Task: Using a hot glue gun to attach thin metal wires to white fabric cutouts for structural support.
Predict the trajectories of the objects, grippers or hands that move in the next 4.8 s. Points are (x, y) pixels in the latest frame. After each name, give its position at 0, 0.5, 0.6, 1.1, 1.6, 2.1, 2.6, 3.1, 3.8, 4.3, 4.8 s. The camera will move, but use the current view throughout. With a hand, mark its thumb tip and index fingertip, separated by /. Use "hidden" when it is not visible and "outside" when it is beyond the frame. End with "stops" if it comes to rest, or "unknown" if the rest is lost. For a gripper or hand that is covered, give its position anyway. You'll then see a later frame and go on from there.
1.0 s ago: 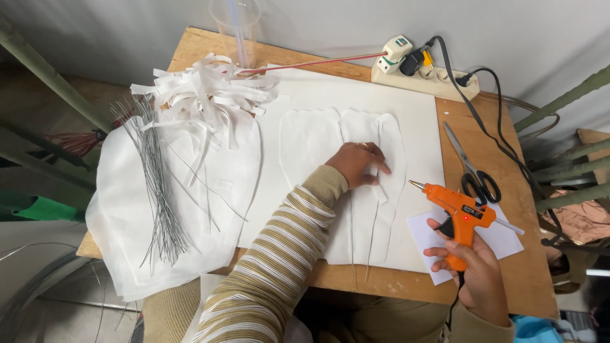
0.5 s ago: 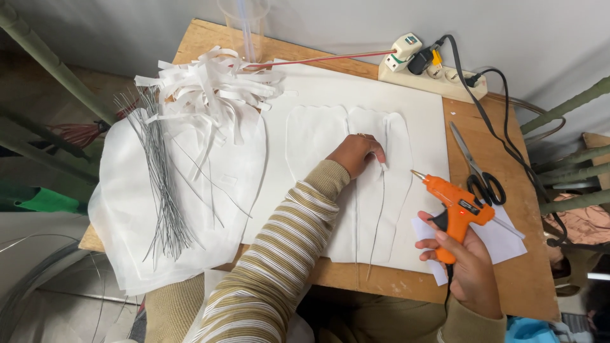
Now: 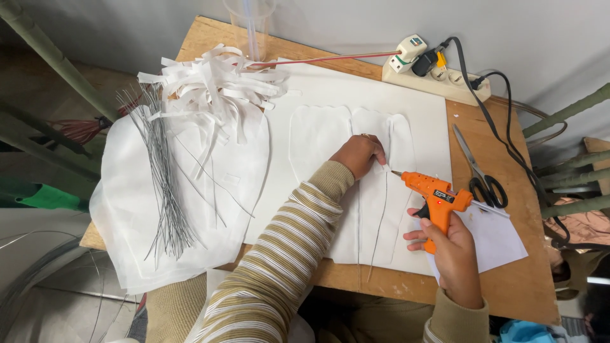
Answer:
orange hot glue gun: (437, 196) (433, 196) (432, 195) (429, 193) (429, 192) (428, 193) (428, 193) (426, 193) (426, 192) (427, 195) (427, 198)
right hand: (424, 220)/(422, 206) (423, 216)/(418, 209) (422, 215)/(418, 208) (419, 214)/(416, 208) (418, 214)/(415, 212) (419, 214)/(416, 212) (419, 217)/(416, 218) stops

